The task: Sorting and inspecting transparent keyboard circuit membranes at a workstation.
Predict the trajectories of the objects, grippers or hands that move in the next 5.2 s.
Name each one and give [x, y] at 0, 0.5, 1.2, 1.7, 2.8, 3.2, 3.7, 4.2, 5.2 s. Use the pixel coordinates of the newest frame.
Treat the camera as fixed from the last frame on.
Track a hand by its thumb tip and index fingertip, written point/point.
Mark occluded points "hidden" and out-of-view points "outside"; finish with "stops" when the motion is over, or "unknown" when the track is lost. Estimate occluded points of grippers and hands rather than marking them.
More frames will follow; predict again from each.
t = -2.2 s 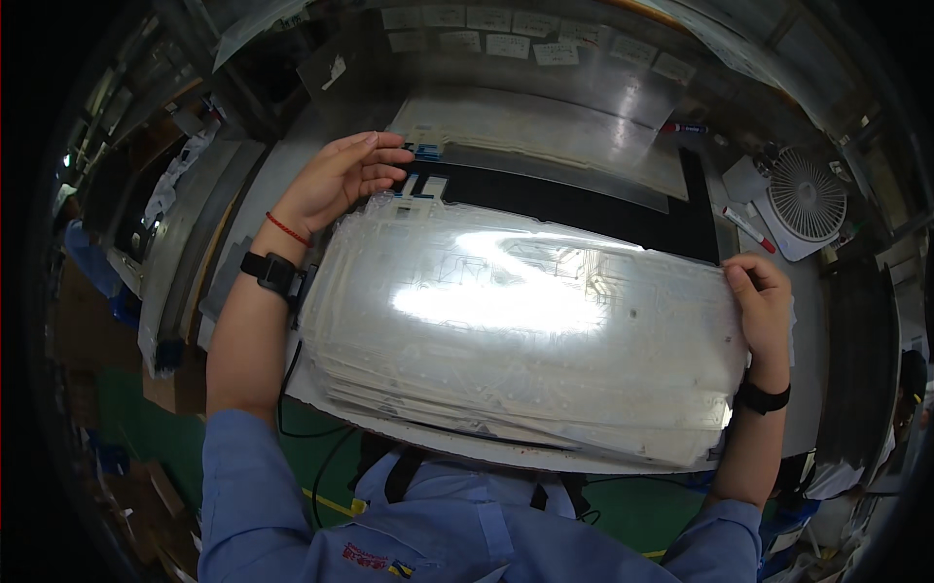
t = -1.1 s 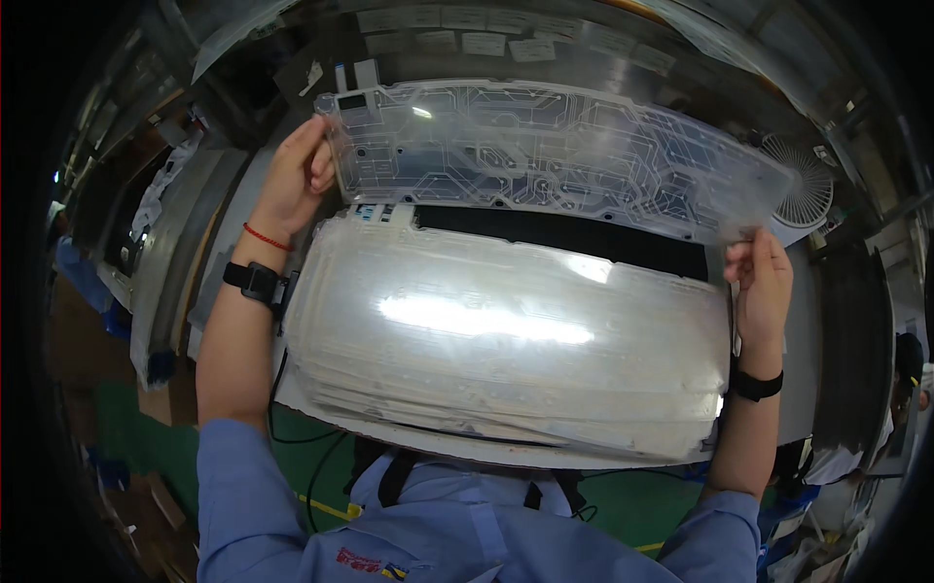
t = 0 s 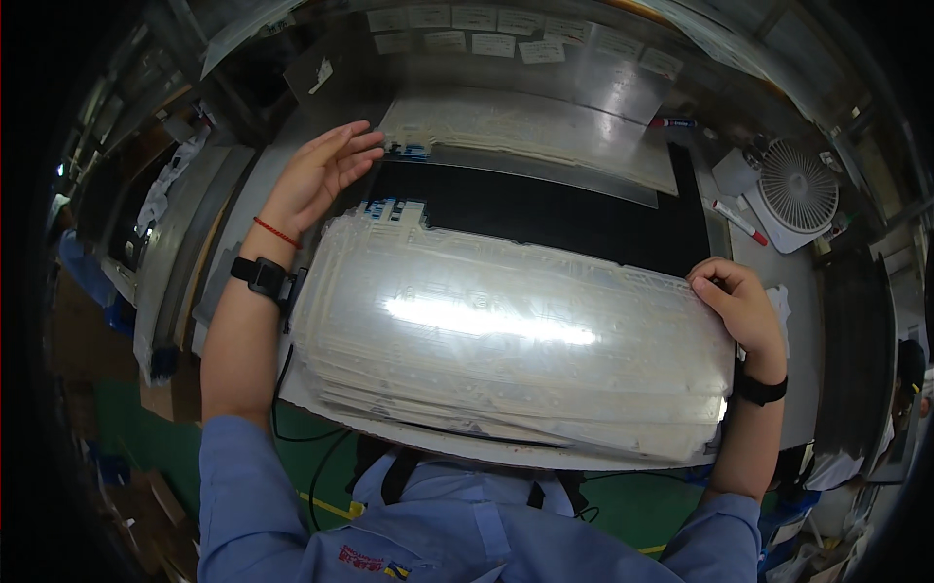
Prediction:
transparent keyboard circuit membrane: [525, 296] [538, 262] [536, 240] [548, 183] [551, 192] [528, 128] [528, 128] [528, 128] hidden
transparent keyboard circuit membrane: hidden hidden hidden [525, 290] [525, 290] [525, 290] [528, 281] [539, 222] [549, 206]
left hand: [345, 125]/[369, 124] [380, 166]/[396, 149] [367, 152]/[386, 146] [364, 138]/[379, 138] [372, 150]/[389, 147] [346, 124]/[363, 117] [358, 137]/[380, 136] [372, 149]/[394, 155] [358, 143]/[372, 135]
right hand: [698, 280]/[693, 283] [719, 258]/[715, 261] [725, 252]/[719, 251] [745, 238]/[729, 239] [743, 245]/[741, 218] [718, 254]/[710, 238] [713, 268]/[708, 256] [730, 250]/[724, 239] [749, 239]/[744, 227]

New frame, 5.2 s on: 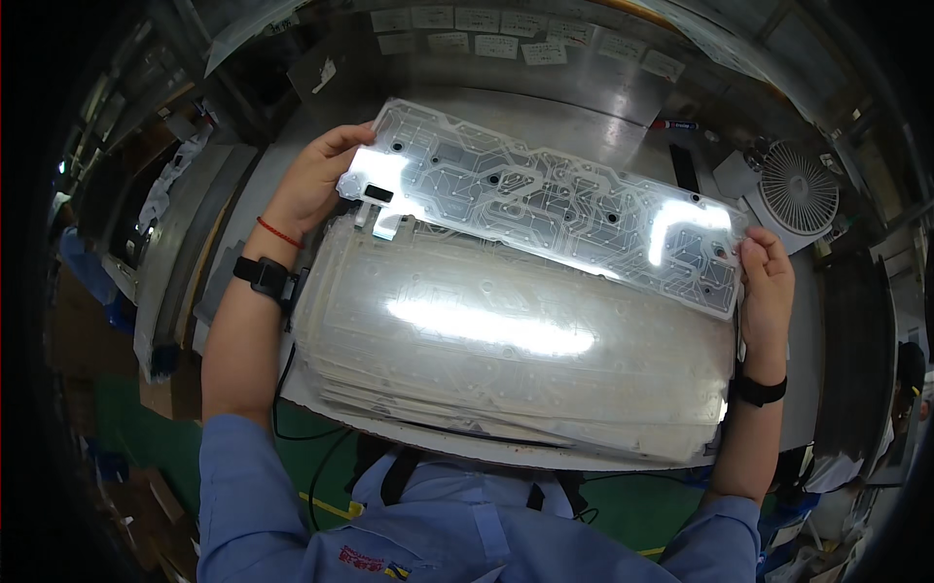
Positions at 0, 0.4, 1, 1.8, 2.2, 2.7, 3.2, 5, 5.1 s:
transparent keyboard circuit membrane: [552, 207] [552, 203] [533, 128] [533, 128] hidden hidden hidden hidden hidden
transparent keyboard circuit membrane: [528, 291] [528, 291] [528, 291] [545, 215] [554, 175] [556, 189] [540, 143] [532, 133] [532, 133]
transparent keyboard circuit membrane: hidden hidden hidden hidden hidden hidden [521, 306] [524, 260] [524, 261]
left hand: [362, 143]/[376, 136] [371, 146]/[392, 145] [350, 127]/[367, 121] [374, 148]/[387, 151] [357, 133]/[376, 139] [367, 141]/[382, 131] [356, 136]/[371, 127] [367, 143]/[385, 143] [368, 143]/[385, 143]
right hand: [749, 241]/[744, 229] [740, 249]/[743, 225] [728, 248]/[723, 231] [740, 243]/[731, 239] [752, 241]/[737, 246] [747, 240]/[750, 217] [746, 239]/[741, 229] [712, 275]/[708, 268] [713, 273]/[709, 267]

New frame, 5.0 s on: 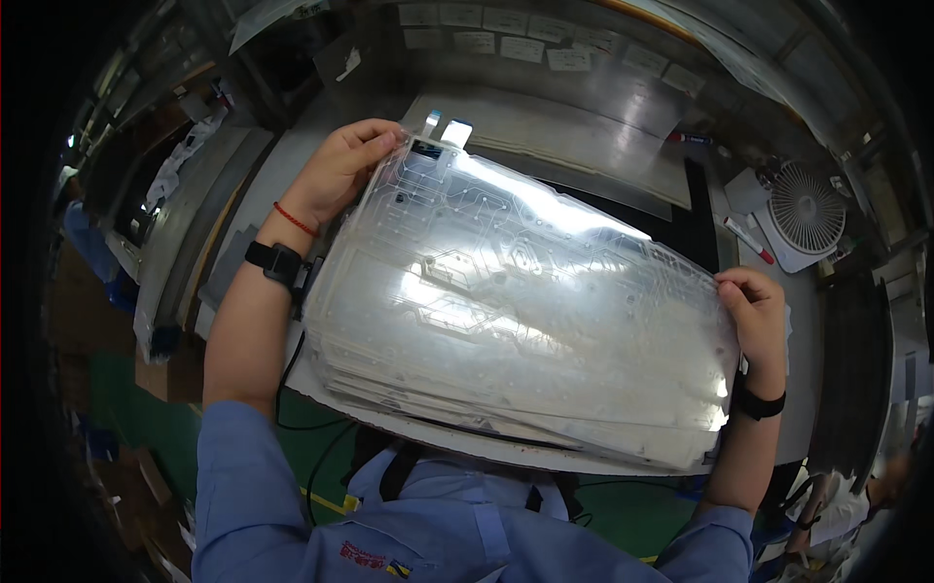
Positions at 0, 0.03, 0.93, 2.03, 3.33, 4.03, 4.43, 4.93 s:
transparent keyboard circuit membrane: [537, 262] [537, 263] [582, 162] [549, 134] hidden hidden hidden hidden
transparent keyboard circuit membrane: hidden hidden [543, 281] [543, 281] [587, 167] [572, 197] [553, 135] [553, 135]
left hand: [390, 134]/[407, 135] [390, 134]/[407, 136] [369, 117]/[388, 124] [376, 121]/[392, 117] [362, 113]/[380, 122] [384, 135]/[395, 134] [374, 121]/[390, 117] [392, 132]/[416, 138]
right hand: [721, 287]/[717, 280] [722, 286]/[718, 279] [768, 255]/[754, 257] [734, 266]/[728, 255] [769, 254]/[751, 258] [749, 256]/[751, 237] [694, 346]/[711, 311] [722, 304]/[728, 300]

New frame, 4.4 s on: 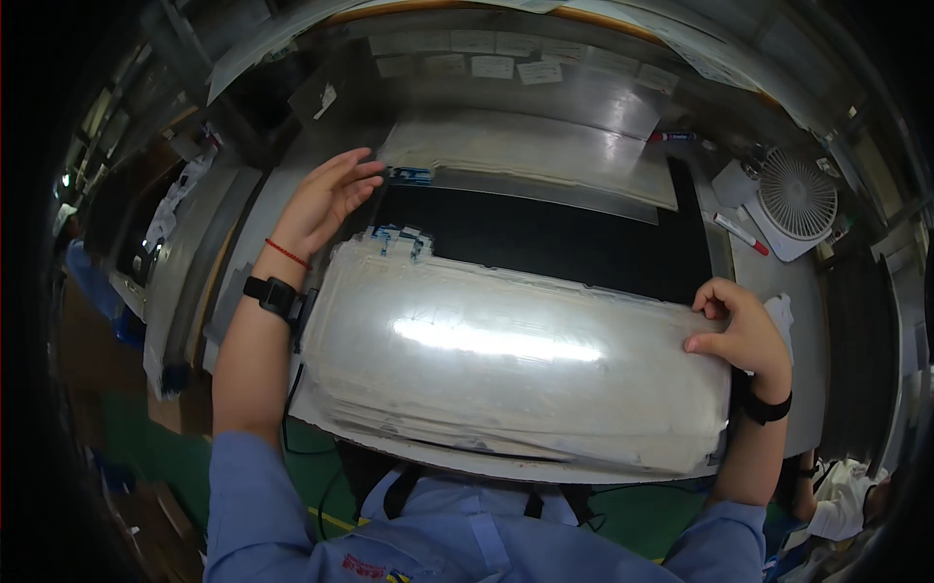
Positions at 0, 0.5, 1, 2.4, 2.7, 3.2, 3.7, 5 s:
transparent keyboard circuit membrane: [518, 335] [530, 319] [530, 292] [559, 194] [560, 231] [559, 215] [529, 211] [541, 143]
transparent keyboard circuit membrane: hidden hidden hidden hidden hidden hidden [522, 314] [543, 296]
left hand: [353, 155]/[369, 149] [369, 165]/[394, 169] [376, 187]/[389, 183] [349, 160]/[361, 162] [342, 154]/[361, 157] [371, 173]/[380, 172] [372, 177]/[378, 181] [368, 148]/[377, 143]
right hand: [688, 349]/[703, 311] [713, 304]/[719, 298] [702, 299]/[699, 287] [743, 253]/[731, 257] [749, 254]/[741, 249] [740, 257]/[741, 233] [697, 296]/[692, 277] [723, 271]/[718, 262]

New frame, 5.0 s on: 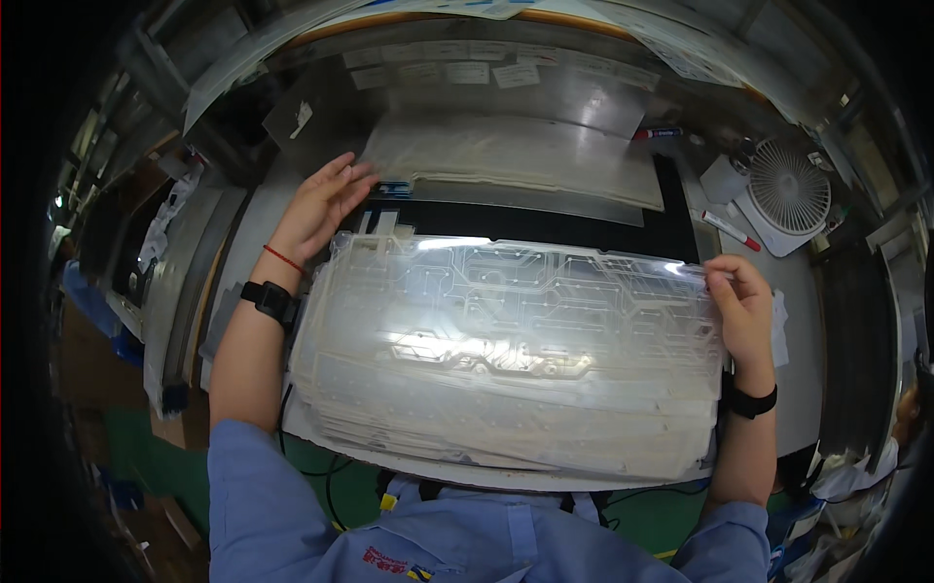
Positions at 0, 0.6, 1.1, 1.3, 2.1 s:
transparent keyboard circuit membrane: [525, 306] [526, 231] [538, 204] [540, 187] [528, 191]
left hand: [345, 164]/[354, 157] [352, 185]/[363, 186] [337, 179]/[352, 182] [327, 171]/[345, 174] [339, 176]/[353, 171]
right hand: [711, 274]/[706, 264] [733, 247]/[720, 243] [737, 254]/[725, 259] [743, 249]/[732, 251] [723, 259]/[721, 235]

